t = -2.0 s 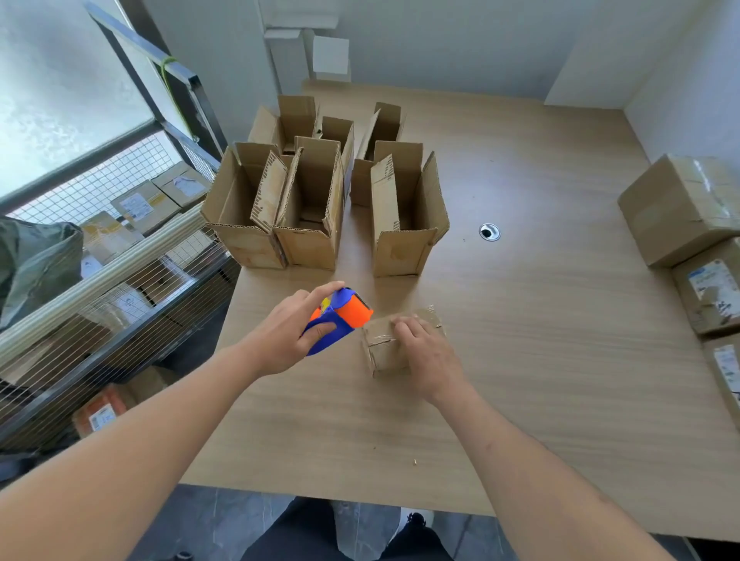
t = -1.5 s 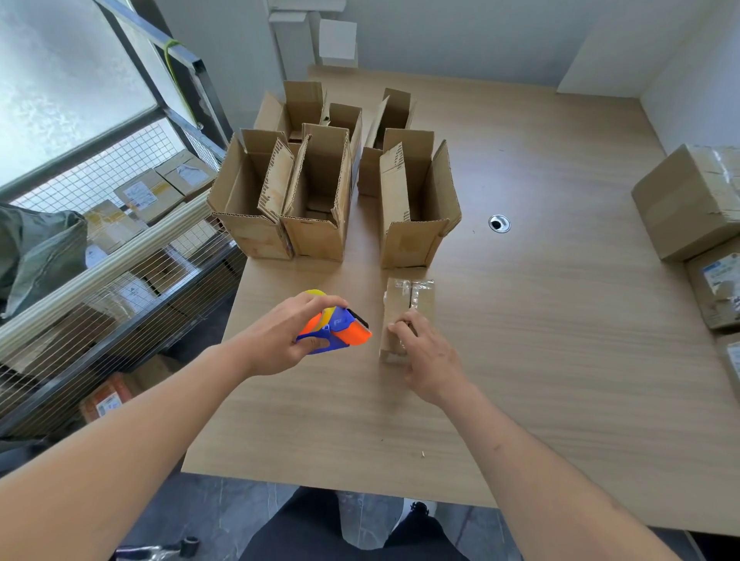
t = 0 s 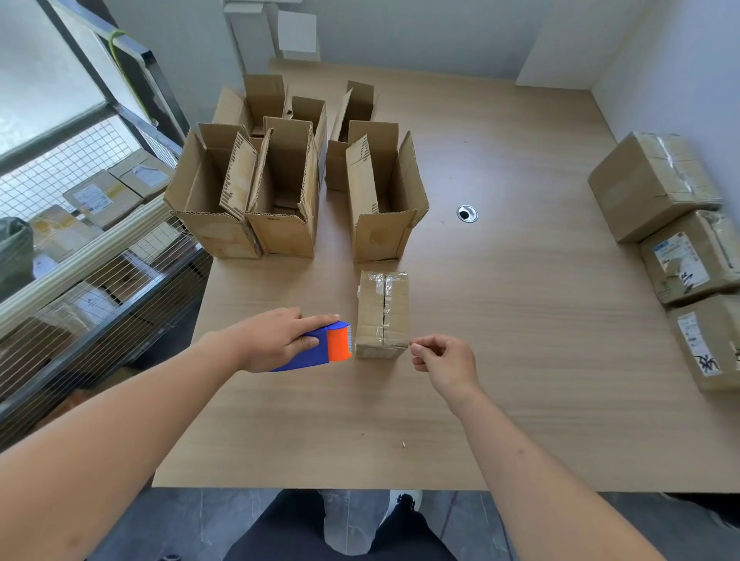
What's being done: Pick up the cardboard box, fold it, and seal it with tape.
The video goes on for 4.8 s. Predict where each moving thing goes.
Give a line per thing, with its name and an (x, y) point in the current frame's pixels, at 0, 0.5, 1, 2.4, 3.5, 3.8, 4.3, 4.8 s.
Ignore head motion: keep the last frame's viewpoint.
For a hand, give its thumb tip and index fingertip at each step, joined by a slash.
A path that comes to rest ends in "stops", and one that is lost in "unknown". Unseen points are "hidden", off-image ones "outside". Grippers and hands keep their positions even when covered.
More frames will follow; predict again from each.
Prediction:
blue and orange tape dispenser: (309, 348) (316, 347) (318, 354) (305, 362) (294, 344) (281, 354) stops
left hand: (315, 332)/(337, 308) (323, 335)/(349, 311) (319, 343)/(340, 314) (318, 342)/(325, 328) (315, 334)/(308, 302) (340, 335)/(356, 320) (354, 359)/(358, 336) (350, 361)/(358, 334)
right hand: (418, 350)/(414, 349) (407, 338)/(415, 322) (398, 339)/(408, 345) (350, 337)/(373, 296) (345, 361)/(375, 297) (354, 350)/(374, 301) (394, 349)/(387, 320) (402, 344)/(402, 324)

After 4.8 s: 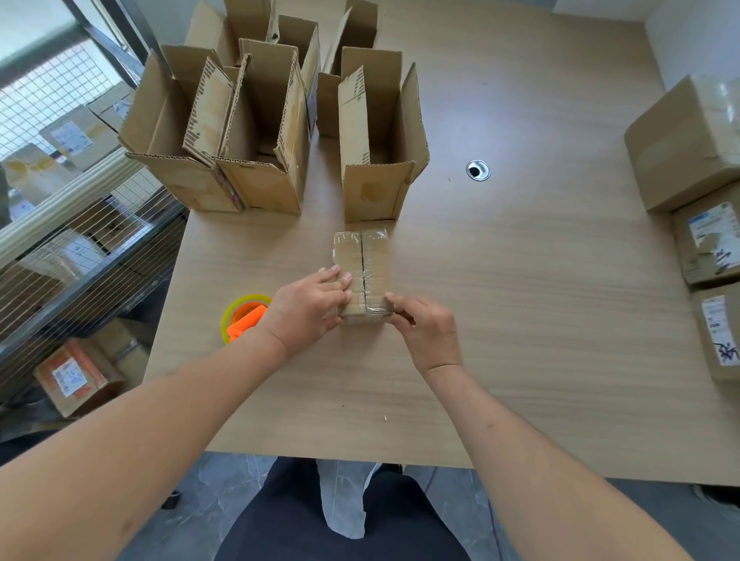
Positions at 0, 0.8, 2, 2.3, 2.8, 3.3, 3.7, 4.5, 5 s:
small taped cardboard box: (362, 275) (370, 290) (391, 301) (389, 304) (389, 306) (390, 307) (388, 304) (403, 295) (482, 261)
left hand: (332, 331)/(341, 303) (362, 342)/(384, 325) (376, 354)/(376, 305) (358, 354)/(372, 313) (351, 356)/(371, 322) (345, 352)/(374, 314) (325, 330)/(364, 305) (348, 289)/(359, 238) (404, 236)/(419, 154)
right hand: (389, 316)/(391, 294) (395, 299)/(424, 279) (384, 354)/(390, 311) (396, 352)/(393, 310) (405, 354)/(392, 308) (389, 352)/(392, 311) (356, 347)/(391, 306) (369, 314)/(412, 261) (441, 282)/(506, 194)

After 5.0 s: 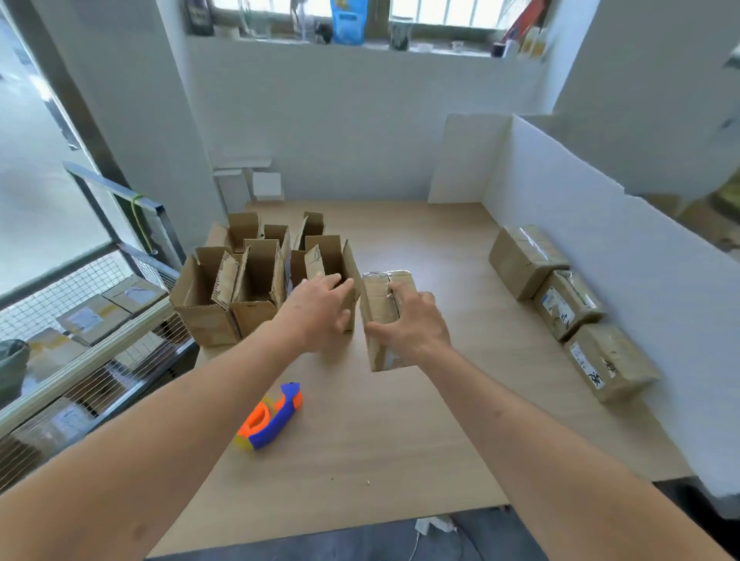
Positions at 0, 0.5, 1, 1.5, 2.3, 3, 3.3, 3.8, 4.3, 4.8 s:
small taped cardboard box: (390, 318) (450, 301) (567, 312) (616, 327) (542, 289) (489, 272) (485, 277) (495, 269) stops
left hand: (348, 309)/(349, 274) (398, 292)/(404, 253) (535, 301)/(530, 265) (610, 308)/(595, 282) (528, 264)/(518, 254) (485, 257)/(477, 246) (481, 265)/(472, 256) (486, 257)/(476, 246) (464, 268)/(449, 256) (381, 294)/(370, 279)
right hand: (367, 324)/(390, 285) (412, 304)/(451, 260) (575, 317)/(605, 271) (653, 333)/(658, 293) (555, 272)/(558, 252) (496, 260)/(502, 244) (490, 260)/(498, 250) (497, 253)/(495, 245) (478, 258)/(469, 252) (396, 281)/(390, 274)

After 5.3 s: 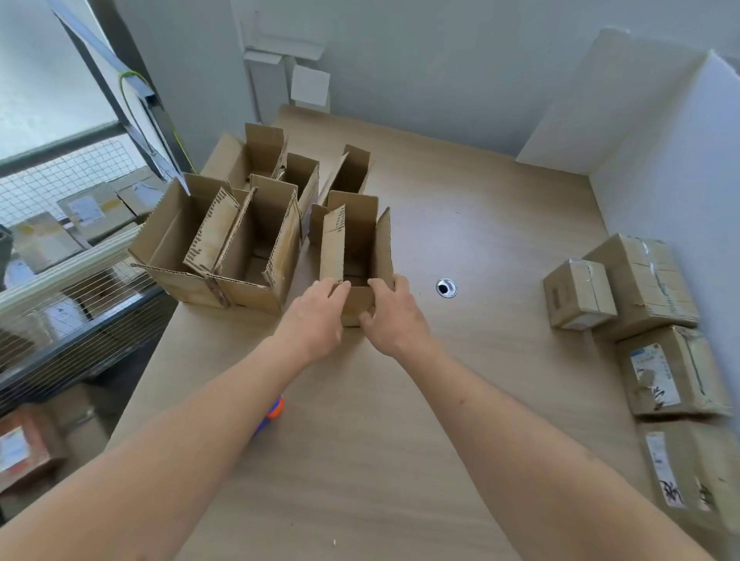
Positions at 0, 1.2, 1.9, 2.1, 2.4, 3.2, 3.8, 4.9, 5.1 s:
blue and orange tape dispenser: (269, 414) (269, 414) (269, 414) (269, 414) (269, 414) (269, 414) (269, 414) (269, 414) (238, 415)
medium oblong cardboard box: (353, 257) (361, 388) (364, 414) (351, 431) (337, 442) (333, 445) (354, 446) (340, 430) (336, 424)
left hand: (333, 320)/(343, 282) (331, 447)/(366, 396) (305, 473)/(325, 461) (310, 511)/(323, 502) (314, 520)/(300, 475) (313, 546)/(302, 477) (319, 488)/(307, 393) (249, 440)/(251, 398) (240, 449)/(250, 399)
right hand: (365, 314)/(372, 287) (453, 455)/(430, 446) (419, 456)/(431, 445) (404, 462)/(415, 449) (369, 469)/(390, 455) (375, 472)/(373, 466) (386, 490)/(438, 430) (330, 446)/(333, 409) (327, 440)/(329, 403)

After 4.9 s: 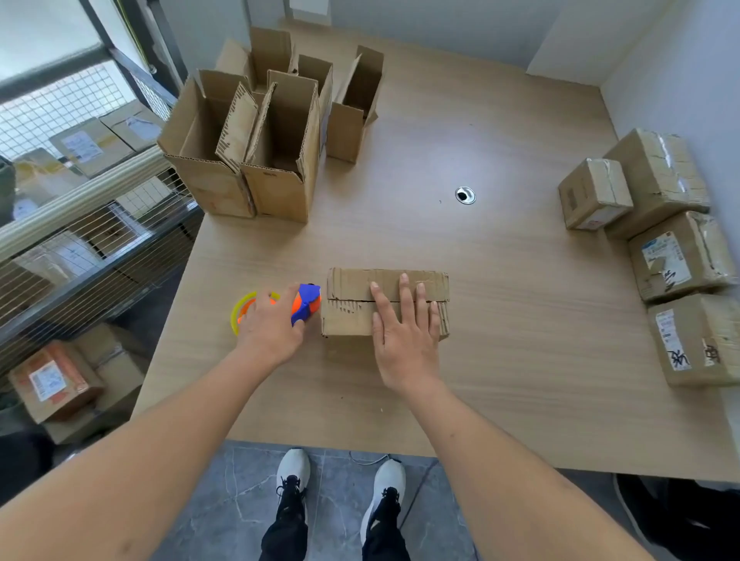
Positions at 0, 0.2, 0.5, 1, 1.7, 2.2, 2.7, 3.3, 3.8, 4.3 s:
blue and orange tape dispenser: (273, 311) (277, 314) (275, 281) (331, 288) (345, 297) (344, 296) (345, 298) (350, 307) stops
medium oblong cardboard box: (385, 304) (381, 300) (378, 303) (352, 326) (358, 326) stops
left hand: (298, 322)/(295, 287) (287, 337)/(291, 293) (275, 310)/(269, 259) (293, 303)/(350, 263) (296, 308)/(373, 288) (299, 308)/(371, 287) (335, 321)/(375, 291) (347, 322)/(375, 287) (349, 327)/(381, 291) (347, 328)/(377, 295)
right hand: (381, 312)/(379, 282) (377, 309)/(374, 278) (371, 313)/(370, 283) (401, 318)/(378, 300) (390, 308)/(381, 301) (399, 314)/(385, 294) (383, 308)/(381, 301) (415, 310)/(416, 307) (455, 309)/(455, 310) (424, 313)/(424, 313)

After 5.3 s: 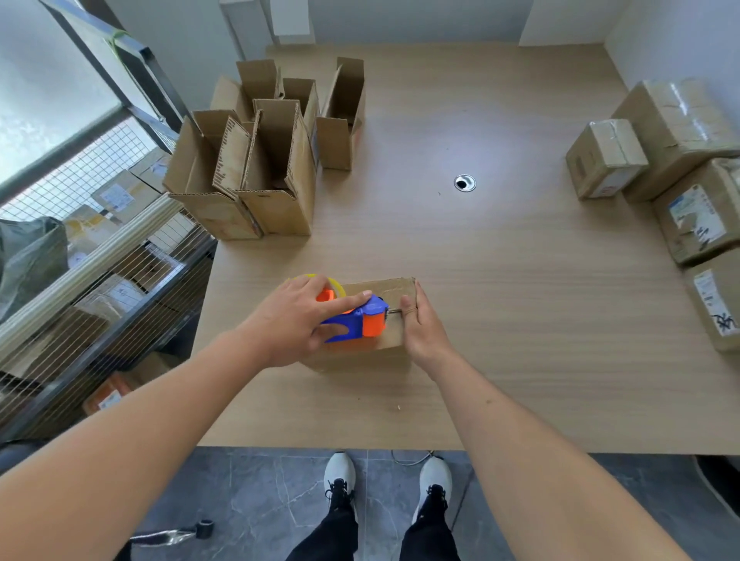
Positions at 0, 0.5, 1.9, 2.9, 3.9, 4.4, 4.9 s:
blue and orange tape dispenser: (343, 313) (258, 331) (265, 376) (285, 381) (264, 334) (278, 343) (288, 372)
medium oblong cardboard box: (362, 325) (350, 327) (370, 318) (373, 318) (349, 299) stops
left hand: (343, 323)/(366, 289) (263, 318)/(287, 295) (267, 365)/(287, 348) (290, 356)/(305, 354) (258, 339)/(270, 297) (270, 348)/(293, 310) (282, 358)/(306, 327)
right hand: (405, 296)/(415, 281) (396, 295)/(404, 277) (314, 332)/(378, 272) (321, 345)/(376, 272) (364, 350)/(339, 295) (320, 317)/(315, 311) (382, 332)/(379, 333)

